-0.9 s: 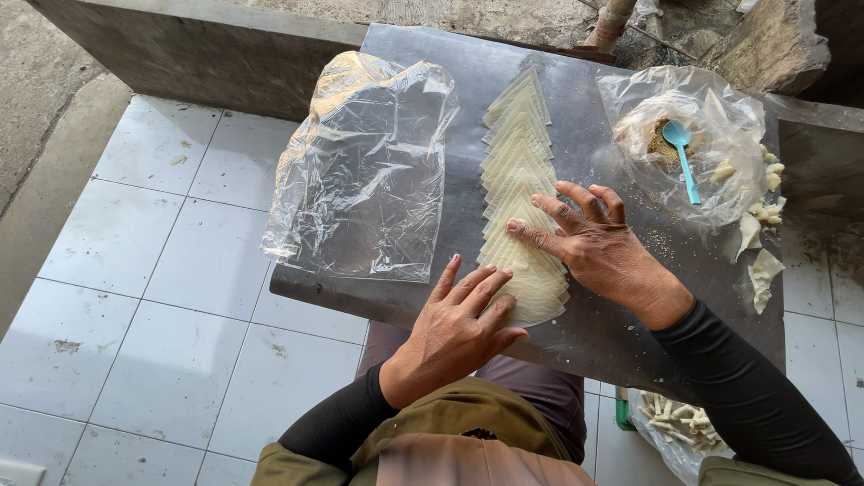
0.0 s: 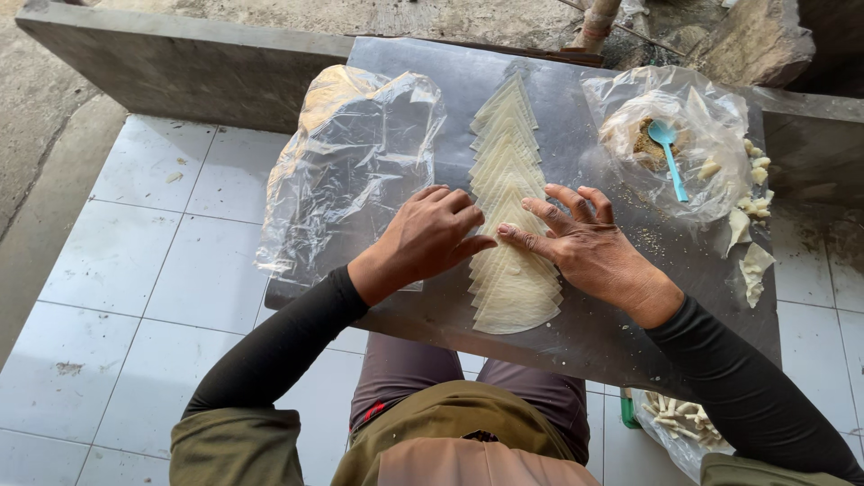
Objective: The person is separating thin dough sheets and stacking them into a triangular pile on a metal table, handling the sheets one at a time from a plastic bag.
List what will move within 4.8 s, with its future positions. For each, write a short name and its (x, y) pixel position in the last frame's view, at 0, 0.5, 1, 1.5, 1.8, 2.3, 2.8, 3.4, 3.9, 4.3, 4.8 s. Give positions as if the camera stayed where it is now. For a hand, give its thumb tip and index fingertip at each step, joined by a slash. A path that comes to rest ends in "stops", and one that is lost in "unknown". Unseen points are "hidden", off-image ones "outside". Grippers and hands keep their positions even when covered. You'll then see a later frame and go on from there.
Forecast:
right hand: (542, 240)/(501, 232) (549, 225)/(509, 213) (521, 257)/(505, 218) (528, 244)/(525, 201) (525, 261)/(515, 225) (519, 225)/(512, 188) (587, 219)/(567, 195) (784, 213)/(763, 196) (782, 225)/(766, 205) (767, 220)/(755, 204) (770, 203)/(756, 179)

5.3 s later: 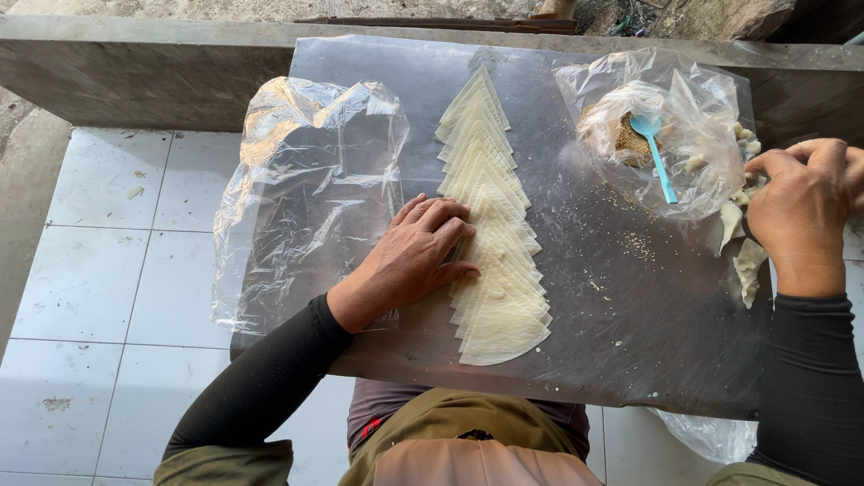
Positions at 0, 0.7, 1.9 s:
small pale lump of dough paste: (751, 174) (536, 204) (482, 203)
right hand: (781, 191)/(758, 179) (581, 212)/(550, 202) (521, 197)/(492, 183)

